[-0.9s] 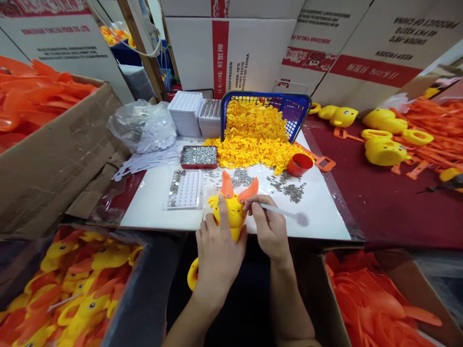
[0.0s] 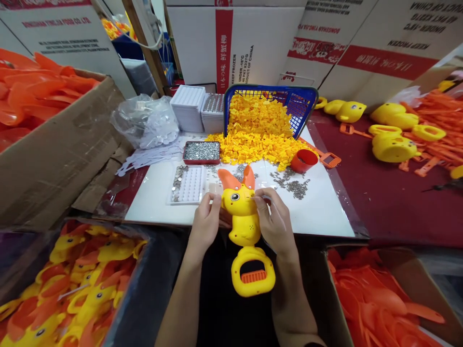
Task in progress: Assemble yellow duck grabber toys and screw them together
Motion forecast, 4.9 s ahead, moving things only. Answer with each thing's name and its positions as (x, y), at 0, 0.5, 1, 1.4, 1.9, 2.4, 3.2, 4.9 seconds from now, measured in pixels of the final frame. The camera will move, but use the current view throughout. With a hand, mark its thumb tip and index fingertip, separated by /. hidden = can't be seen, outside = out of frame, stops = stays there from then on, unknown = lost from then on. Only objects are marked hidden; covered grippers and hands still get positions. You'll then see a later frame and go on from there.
yellow duck grabber toy with orange beak: (244, 220) (245, 221) (243, 224) (242, 224) (243, 225) (245, 227) (244, 230) (176, 234)
white plastic pull-tab strip: (265, 200) (275, 219) (282, 217) (268, 209) (269, 187) (267, 185) (225, 230) (183, 268)
left hand: (223, 193)/(220, 204) (226, 195)/(226, 215) stops
right hand: (256, 197)/(252, 199) (259, 200)/(253, 199) (256, 201)/(251, 204) (253, 201)/(253, 204) (253, 201)/(253, 208) (254, 200)/(254, 208) (237, 209)/(246, 180) (247, 204)/(246, 230)

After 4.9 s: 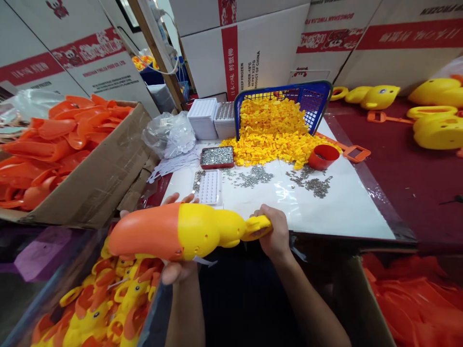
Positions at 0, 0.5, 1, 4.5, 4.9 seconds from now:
yellow duck grabber toy with orange beak: (197, 231) (183, 243) (183, 229) hidden hidden
white plastic pull-tab strip: (204, 261) (191, 272) (179, 273) hidden hidden
yellow duck grabber body without beak: (438, 130) (438, 130) (438, 130) (438, 130) outside
right hand: (261, 202)/(263, 228) (248, 218)/(245, 227) (226, 243)/(223, 236) (221, 213)/(218, 216) (426, 86)/(433, 93)

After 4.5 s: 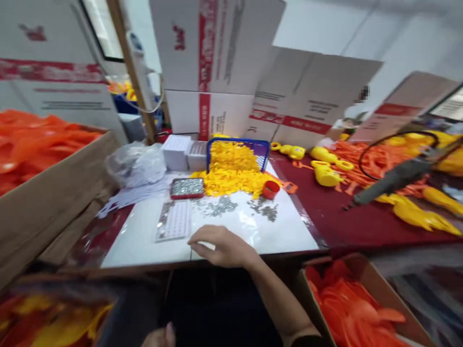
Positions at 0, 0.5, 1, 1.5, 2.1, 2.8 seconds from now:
yellow duck grabber body without beak: (326, 175) (337, 170) (313, 161) (217, 279) outside outside
right hand: (194, 242)/(190, 247) (311, 151)/(315, 155) (303, 173)/(322, 156) (241, 273)/(234, 273) outside outside

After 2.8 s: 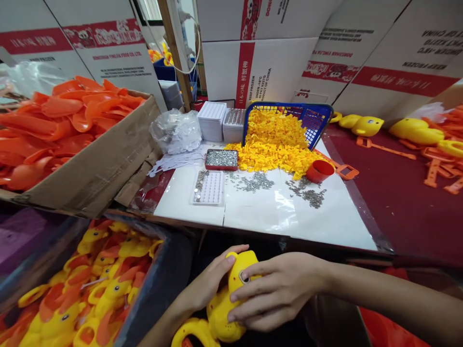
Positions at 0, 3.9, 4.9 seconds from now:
yellow duck grabber body without beak: (228, 308) hidden (189, 257)
right hand: (260, 322)/(244, 321) (211, 186)/(205, 190) (209, 185)/(210, 192)

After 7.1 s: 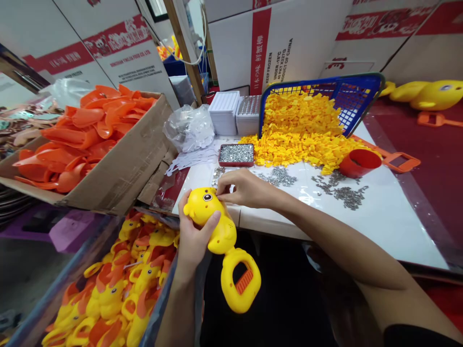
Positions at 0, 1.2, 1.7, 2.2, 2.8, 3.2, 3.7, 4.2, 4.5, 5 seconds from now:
yellow duck grabber body without beak: (216, 227) (214, 223) (208, 225) (211, 227) (216, 211) (219, 187) (222, 192) (204, 184) (204, 185) (212, 176)
left hand: (216, 209)/(191, 191) (214, 198)/(197, 185) (209, 199)/(206, 191) (210, 209)/(191, 186) (220, 197)/(195, 169) (224, 186)/(229, 164) (222, 190)/(232, 168) (219, 170)/(208, 143) (215, 169)/(208, 144) (222, 170)/(206, 136)
right hand: (218, 197)/(220, 200) (220, 191)/(222, 192) (220, 194)/(222, 192) (217, 196)/(214, 200) (224, 163)/(227, 164) (239, 155)/(242, 156) (239, 156)/(243, 158) (239, 145)/(243, 148) (234, 154)/(237, 155) (239, 148)/(242, 152)

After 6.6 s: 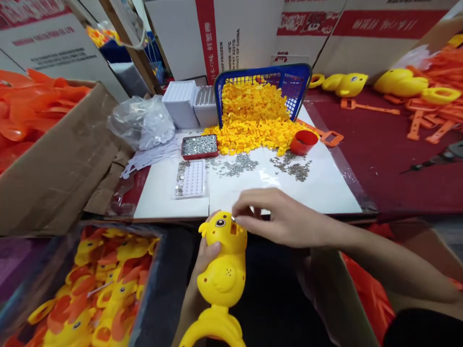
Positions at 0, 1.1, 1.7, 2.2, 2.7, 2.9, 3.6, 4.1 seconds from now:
yellow duck grabber body without beak: (222, 270) (199, 287) (195, 289) (212, 289) (213, 292) (211, 296) (188, 298) (203, 288)
left hand: (219, 239)/(218, 211) (194, 254)/(203, 244) (193, 263)/(187, 235) (214, 268)/(213, 234) (213, 264)/(212, 232) (210, 268)/(208, 233) (182, 270)/(184, 240) (208, 263)/(192, 234)
right hand: (238, 220)/(237, 227) (204, 165)/(206, 169) (202, 237)/(200, 242) (232, 246)/(232, 247) (240, 184)/(242, 187) (218, 170)/(220, 175) (175, 189)/(177, 195) (217, 250)/(215, 257)

